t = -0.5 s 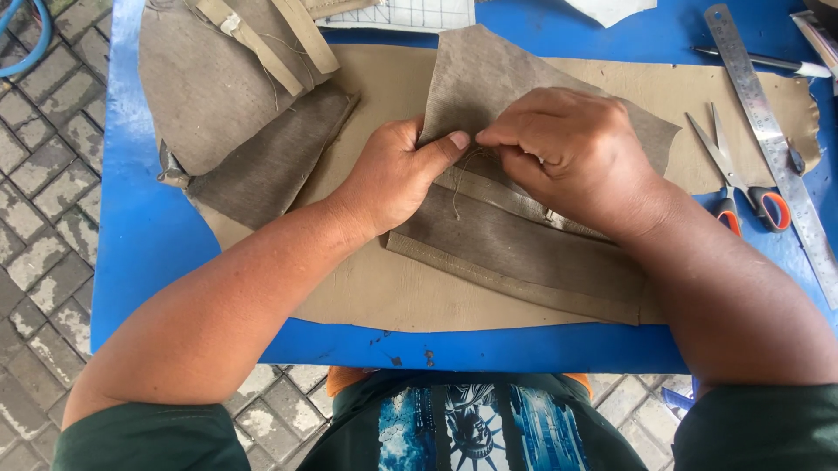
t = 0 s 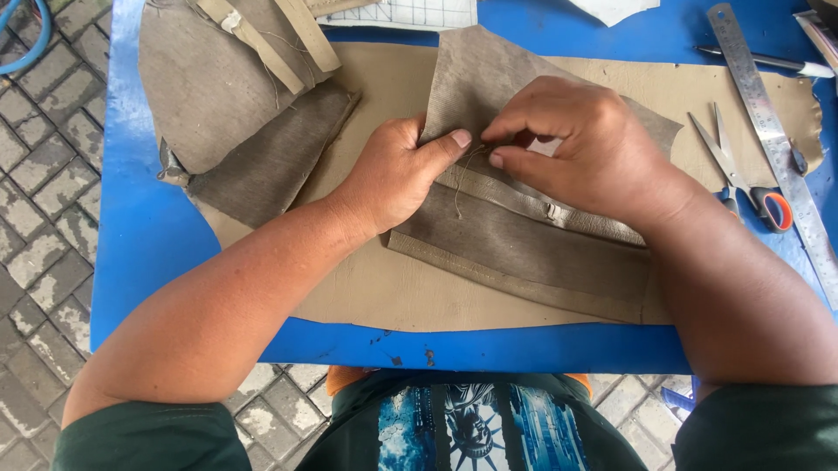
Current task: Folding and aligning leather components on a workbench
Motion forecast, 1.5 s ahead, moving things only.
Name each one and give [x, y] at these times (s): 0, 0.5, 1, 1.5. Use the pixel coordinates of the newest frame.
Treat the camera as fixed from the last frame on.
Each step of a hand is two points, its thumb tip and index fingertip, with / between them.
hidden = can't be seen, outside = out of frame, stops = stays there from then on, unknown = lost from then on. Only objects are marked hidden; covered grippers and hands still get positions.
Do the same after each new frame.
left hand: [464, 134]/[465, 156] [464, 135]/[465, 154] [463, 134]/[460, 155] [469, 135]/[445, 165]
right hand: [492, 155]/[488, 143] [540, 116]/[535, 113] [511, 149]/[503, 153] [511, 156]/[509, 154]

